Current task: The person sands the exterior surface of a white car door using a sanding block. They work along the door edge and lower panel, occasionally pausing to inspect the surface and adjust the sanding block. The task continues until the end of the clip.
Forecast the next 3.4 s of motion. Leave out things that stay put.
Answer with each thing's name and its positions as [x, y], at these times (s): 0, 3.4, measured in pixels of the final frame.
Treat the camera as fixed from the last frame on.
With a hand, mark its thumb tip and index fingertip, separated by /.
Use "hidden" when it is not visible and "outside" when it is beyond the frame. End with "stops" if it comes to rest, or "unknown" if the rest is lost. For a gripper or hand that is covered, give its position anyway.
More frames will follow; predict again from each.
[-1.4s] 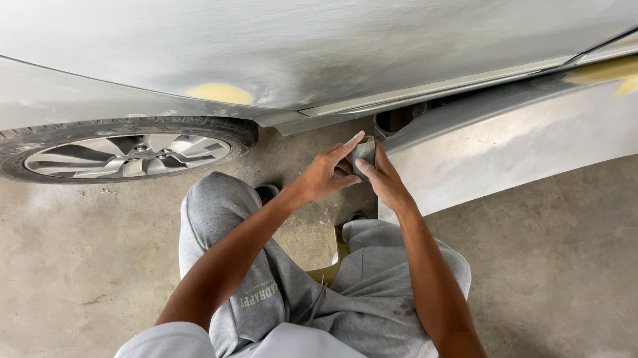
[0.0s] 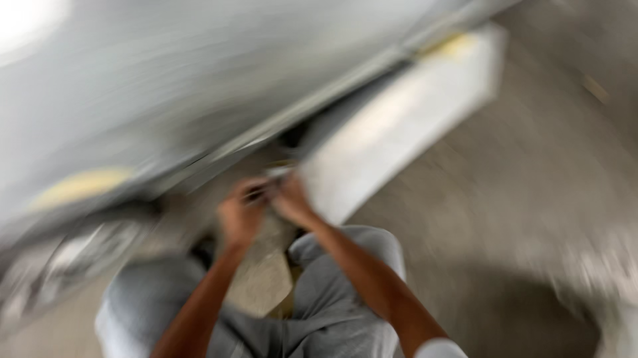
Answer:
gray sanding block: [278, 177] [277, 44]
left hand: [265, 192]/[261, 180] outside
right hand: [267, 176]/[276, 177] [263, 72]/[297, 61]

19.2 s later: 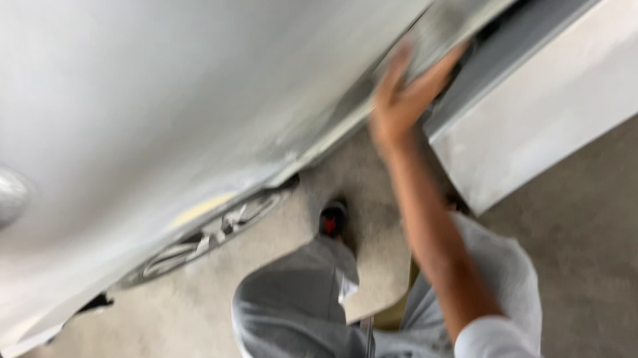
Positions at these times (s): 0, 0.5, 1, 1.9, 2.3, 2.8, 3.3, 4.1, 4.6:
gray sanding block: [435, 38] [348, 83] [262, 136] [358, 82] [385, 47] [324, 105] [317, 108] [320, 119] [322, 124]
right hand: [369, 70]/[419, 53] [334, 94]/[331, 94] [277, 125]/[289, 139] [354, 66]/[409, 36] [358, 61]/[424, 29] [325, 86]/[383, 51] [324, 95]/[366, 65] [329, 98]/[374, 59] [322, 110]/[357, 81]

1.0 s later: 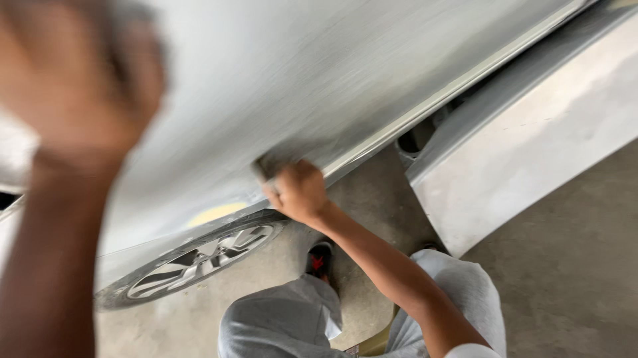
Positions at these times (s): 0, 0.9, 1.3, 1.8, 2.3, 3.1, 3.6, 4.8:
gray sanding block: [272, 166] [352, 131] [374, 108] [324, 147] [318, 149] [321, 157] [321, 161] [343, 147]
right hand: [285, 158]/[293, 171] [350, 119]/[392, 103] [355, 114]/[402, 99] [327, 132]/[372, 111] [325, 139]/[359, 121] [330, 141]/[366, 116] [323, 150]/[352, 131] [347, 139]/[372, 120]

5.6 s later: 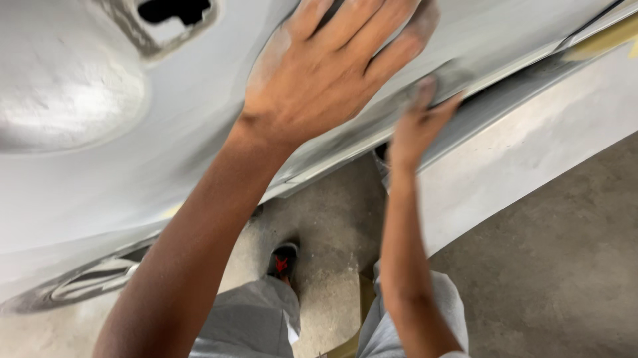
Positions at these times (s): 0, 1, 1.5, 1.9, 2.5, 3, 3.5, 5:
gray sanding block: [442, 85] [328, 140] [264, 171] [281, 163] [328, 127] [369, 94] [428, 91] [360, 133]
left hand: [364, 49]/[392, 22] [355, 51]/[376, 31] [354, 49]/[384, 27] [356, 46]/[378, 31] [347, 54]/[374, 35] [352, 60]/[376, 52] [257, 172]/[270, 168] [294, 198]/[299, 192]
right hand: [391, 98]/[420, 85] [326, 134]/[370, 120] [282, 159]/[295, 145] [297, 148]/[324, 125] [321, 132]/[354, 115] [339, 113]/[356, 100] [382, 100]/[423, 102] [352, 127]/[373, 110]

